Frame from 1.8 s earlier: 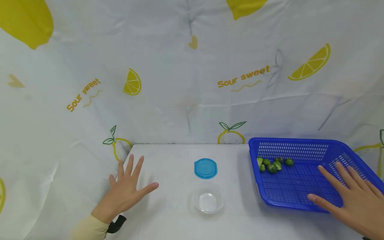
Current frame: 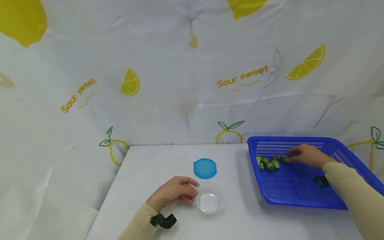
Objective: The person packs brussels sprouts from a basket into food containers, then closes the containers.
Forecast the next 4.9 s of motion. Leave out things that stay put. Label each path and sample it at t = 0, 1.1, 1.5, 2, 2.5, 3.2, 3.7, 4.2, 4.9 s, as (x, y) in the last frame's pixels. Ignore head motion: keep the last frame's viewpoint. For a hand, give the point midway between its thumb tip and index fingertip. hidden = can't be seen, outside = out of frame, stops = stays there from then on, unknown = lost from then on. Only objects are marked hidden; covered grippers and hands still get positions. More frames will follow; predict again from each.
green brussels sprout: (286, 160) (288, 160) (287, 159) (251, 162) (214, 177) (206, 184) (206, 187) (204, 191) (203, 201)
right hand: (293, 159) (294, 161) (292, 161) (255, 164) (218, 178) (210, 185) (209, 189) (208, 193) (207, 192)

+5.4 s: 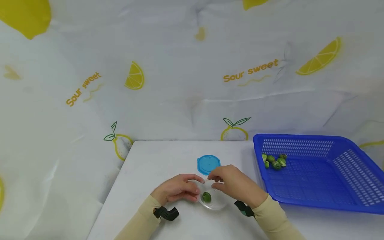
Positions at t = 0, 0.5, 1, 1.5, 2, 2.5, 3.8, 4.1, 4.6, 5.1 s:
green brussels sprout: (281, 162) (281, 162) (281, 162) (281, 162) (282, 162) (287, 163) (227, 177) (216, 187) (210, 197) (209, 200)
right hand: (216, 185) (257, 164) (286, 158) (288, 161) (287, 162) (292, 162) (231, 180) (219, 189) (214, 200) (214, 204)

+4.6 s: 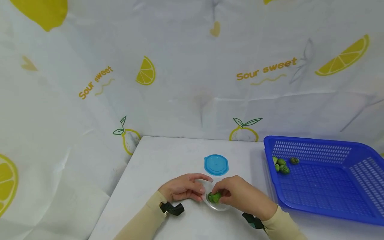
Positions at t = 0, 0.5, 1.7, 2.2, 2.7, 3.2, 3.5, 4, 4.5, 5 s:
green brussels sprout: (217, 197) (216, 201) (220, 205) stops
small blemished brussels sprout: (294, 161) (294, 161) (294, 161) (294, 161) (295, 161) (297, 161) (295, 161) (296, 161) (290, 164) (272, 164)
right hand: (221, 201) (220, 205) (288, 164) (297, 160) (299, 163) (301, 164) (300, 163) (300, 163) (295, 166) (275, 167)

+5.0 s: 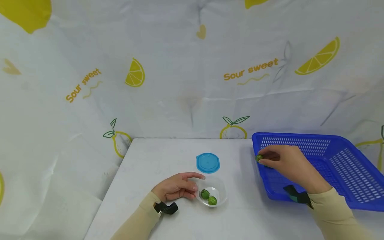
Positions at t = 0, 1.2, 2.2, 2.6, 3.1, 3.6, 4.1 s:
small blemished brussels sprout: (259, 159) (214, 180) (211, 186) stops
right hand: (263, 161) (217, 183) (213, 185) (218, 181) (257, 163) (279, 162) (277, 164)

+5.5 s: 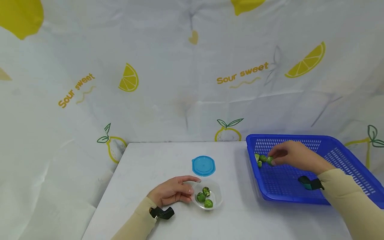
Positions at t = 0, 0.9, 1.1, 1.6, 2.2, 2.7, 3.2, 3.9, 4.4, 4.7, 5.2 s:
green brussels sprout: (271, 161) (219, 174) (213, 180) (211, 190) (212, 191) (213, 197) stops
right hand: (274, 162) (222, 176) (216, 182) (215, 191) (215, 193) (215, 192) (236, 174) (268, 158) (267, 159) (267, 159) (271, 156)

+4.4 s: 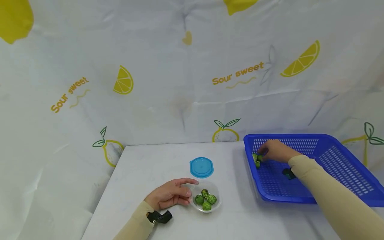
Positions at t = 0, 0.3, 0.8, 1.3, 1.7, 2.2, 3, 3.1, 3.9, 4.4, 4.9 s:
green brussels sprout: (260, 158) (260, 157) (265, 154) (258, 159) (236, 168) (211, 182) (200, 198) stops
right hand: (265, 159) (265, 159) (269, 156) (262, 160) (240, 170) (215, 184) (203, 200) (203, 200) (226, 179) (259, 152) (262, 155)

